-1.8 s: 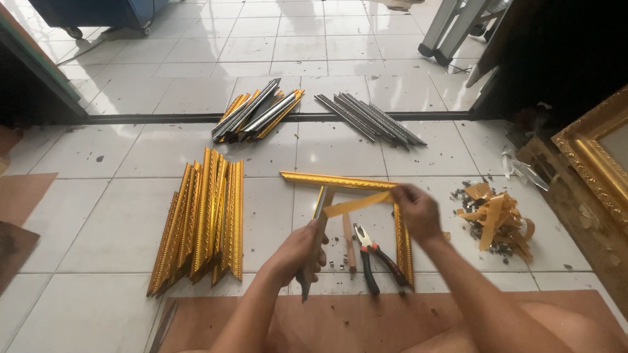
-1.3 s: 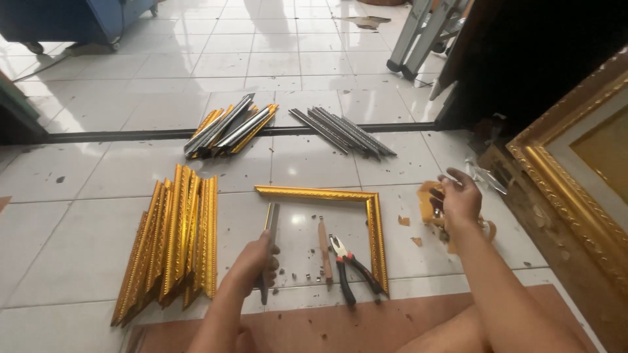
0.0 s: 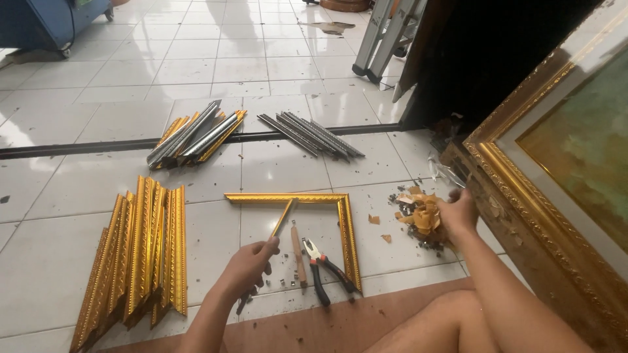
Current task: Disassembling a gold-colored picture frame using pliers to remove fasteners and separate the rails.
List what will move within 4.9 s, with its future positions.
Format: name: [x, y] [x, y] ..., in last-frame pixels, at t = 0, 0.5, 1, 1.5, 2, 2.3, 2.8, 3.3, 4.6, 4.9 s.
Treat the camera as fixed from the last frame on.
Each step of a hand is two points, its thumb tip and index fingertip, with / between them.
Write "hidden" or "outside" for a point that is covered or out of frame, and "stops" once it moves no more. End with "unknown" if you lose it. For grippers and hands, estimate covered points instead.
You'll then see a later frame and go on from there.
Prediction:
short gold frame rail: [267, 253] [313, 239] [209, 203] [133, 239] hidden hidden hidden hidden hidden hidden
long gold frame rail: [286, 197] [286, 197] [286, 197] [286, 197] [286, 197] [286, 197] [296, 190] [284, 200] [285, 220] [252, 215]
short gold frame rail: [349, 243] [349, 243] [349, 243] [349, 243] [349, 243] [355, 228] [305, 224] [246, 239] [230, 242] [232, 237]
left hand: [274, 238]/[277, 257] [297, 267]/[292, 243] [213, 213]/[184, 213] [203, 187]/[187, 185] [198, 198]/[227, 209] [271, 231]/[271, 233] [290, 239]/[291, 233] [227, 236]/[249, 231] [254, 258]/[227, 255] [273, 226]/[272, 245]
right hand: [438, 204]/[449, 198] [369, 202]/[360, 208] [206, 243]/[211, 243] [136, 260]/[152, 267] [341, 228]/[366, 210] [350, 220]/[364, 211] [325, 216]/[321, 223] [310, 227]/[300, 233] [313, 231]/[310, 242] [276, 266]/[280, 264]

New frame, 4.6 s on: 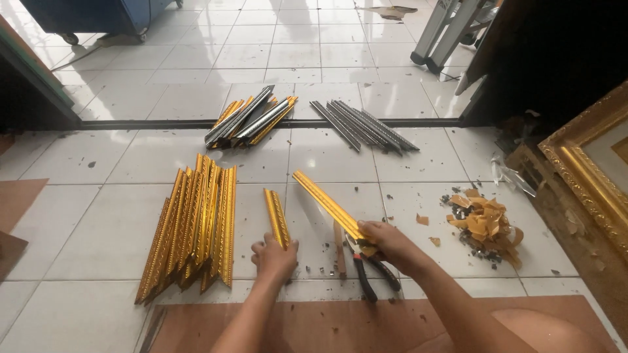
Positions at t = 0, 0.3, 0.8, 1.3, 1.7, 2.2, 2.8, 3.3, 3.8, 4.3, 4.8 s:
long gold frame rail: [332, 209] [301, 201] [310, 204] [289, 195] [307, 213] [293, 200] [263, 201] [272, 234] [273, 245] [284, 251] [288, 255]
pliers with red and black handles: [365, 263] [365, 263] [365, 263] [365, 263] [365, 263] [365, 263] [367, 248] [381, 224] [369, 224] [355, 230] [355, 233]
strip of brown tape: hidden hidden [337, 211] [516, 153] [484, 222] hidden hidden hidden hidden hidden hidden
left hand: [297, 242]/[271, 235] [321, 214]/[317, 232] [306, 221]/[322, 230] [285, 212]/[297, 222] [303, 226]/[314, 234] [302, 221]/[311, 213] [310, 235]/[304, 217] [342, 259]/[334, 264] [313, 222]/[301, 224] [321, 228]/[308, 213] [326, 235]/[313, 215]
right hand: [359, 223]/[354, 234] [320, 253]/[324, 252] [364, 210]/[358, 212] [564, 136]/[564, 141] [472, 248]/[471, 225] [378, 232]/[393, 254] [366, 243]/[366, 264] [363, 227]/[364, 233] [368, 219]/[369, 246] [360, 229]/[349, 249] [356, 232]/[344, 248]

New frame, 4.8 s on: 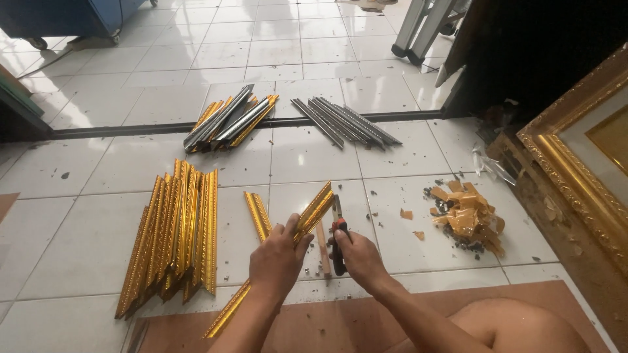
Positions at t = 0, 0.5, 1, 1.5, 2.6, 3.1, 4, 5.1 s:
long gold frame rail: [271, 258] [269, 259] [260, 257] [264, 258] [275, 237] [251, 258] [264, 260] [261, 240]
pliers with red and black handles: [339, 231] [339, 230] [345, 231] [355, 212] [335, 221] [343, 227] [333, 231] [354, 250]
left hand: [309, 235]/[295, 216] [306, 235]/[297, 224] [297, 226]/[284, 217] [302, 230]/[288, 218] [326, 255]/[292, 224] [293, 229]/[274, 236] [303, 234]/[287, 237] [250, 217]/[237, 219]
right hand: [340, 230]/[329, 247] [343, 224]/[328, 234] [335, 254]/[337, 244] [348, 227]/[350, 226] [332, 241]/[327, 242] [341, 242]/[341, 238] [332, 234]/[323, 242] [359, 246]/[368, 246]

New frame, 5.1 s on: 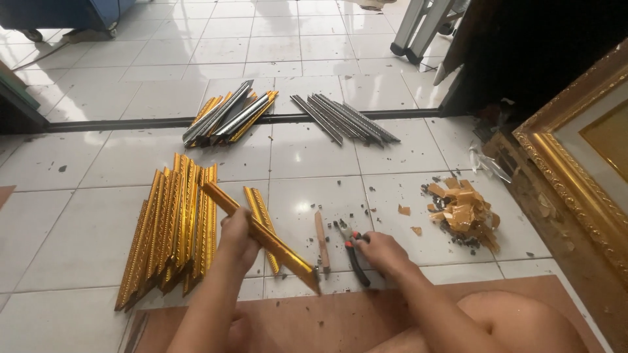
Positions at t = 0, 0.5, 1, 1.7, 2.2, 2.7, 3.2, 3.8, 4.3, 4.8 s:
long gold frame rail: [261, 233] [258, 217] [257, 206] [245, 204] [240, 202] [240, 200] [238, 199] [246, 200] [250, 200] [266, 207]
pliers with red and black handles: [352, 245] [367, 275] [357, 237] [342, 226] [337, 236] [338, 232] [338, 236] [332, 241] [360, 245] [358, 275]
left hand: [251, 210]/[238, 212] [270, 211]/[259, 215] [276, 211]/[266, 206] [267, 207]/[259, 204] [263, 204]/[256, 204] [263, 206]/[257, 204] [264, 205]/[256, 204] [262, 206]/[263, 200] [264, 200]/[256, 197] [283, 207]/[272, 201]
right hand: [358, 241]/[366, 241] [323, 232]/[326, 229] [360, 261]/[368, 257] [337, 239]/[347, 245] [337, 245]/[347, 262] [336, 245]/[349, 258] [343, 250]/[349, 261] [338, 253]/[332, 258] [358, 246]/[366, 241] [338, 218]/[335, 228]

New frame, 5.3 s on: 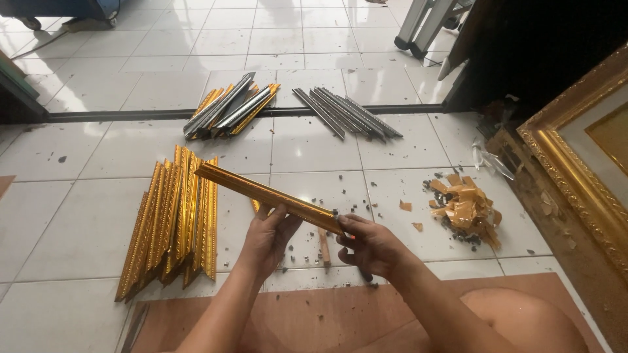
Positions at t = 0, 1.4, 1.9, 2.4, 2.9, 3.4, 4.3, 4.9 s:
long gold frame rail: [270, 197] [277, 196] [260, 198] [262, 203] [260, 202] [259, 197] [257, 199] [269, 205]
left hand: [287, 202]/[275, 195] [289, 202]/[280, 190] [284, 198]/[269, 192] [285, 202]/[277, 199] [289, 215]/[277, 199] [292, 213]/[280, 195] [286, 212]/[273, 196] [298, 216]/[284, 204]
right hand: [342, 214]/[339, 220] [344, 212]/[344, 226] [338, 219]/[336, 220] [341, 222]/[336, 216] [337, 234]/[336, 232] [339, 238]/[338, 234] [339, 230]/[337, 228] [338, 245]/[340, 246]

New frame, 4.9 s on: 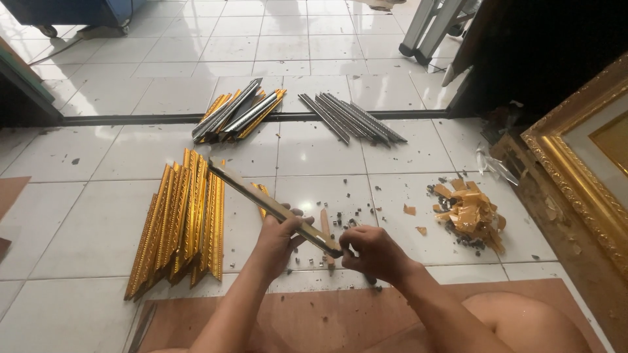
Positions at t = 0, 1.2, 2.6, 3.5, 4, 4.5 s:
long gold frame rail: [275, 209] [249, 210] [260, 201] [289, 211] [189, 205] hidden
short gold frame rail: [262, 195] [262, 195] [262, 195] [262, 195] [262, 195] [244, 230]
left hand: [304, 220]/[289, 208] [279, 196]/[256, 212] [271, 207]/[271, 206] [290, 219]/[287, 222] [168, 216]/[167, 216] [248, 209]/[246, 205]
right hand: [343, 249]/[345, 250] [317, 266]/[310, 249] [336, 226]/[343, 222] [286, 229]/[285, 229] [214, 230]/[221, 224] [289, 224]/[296, 227]

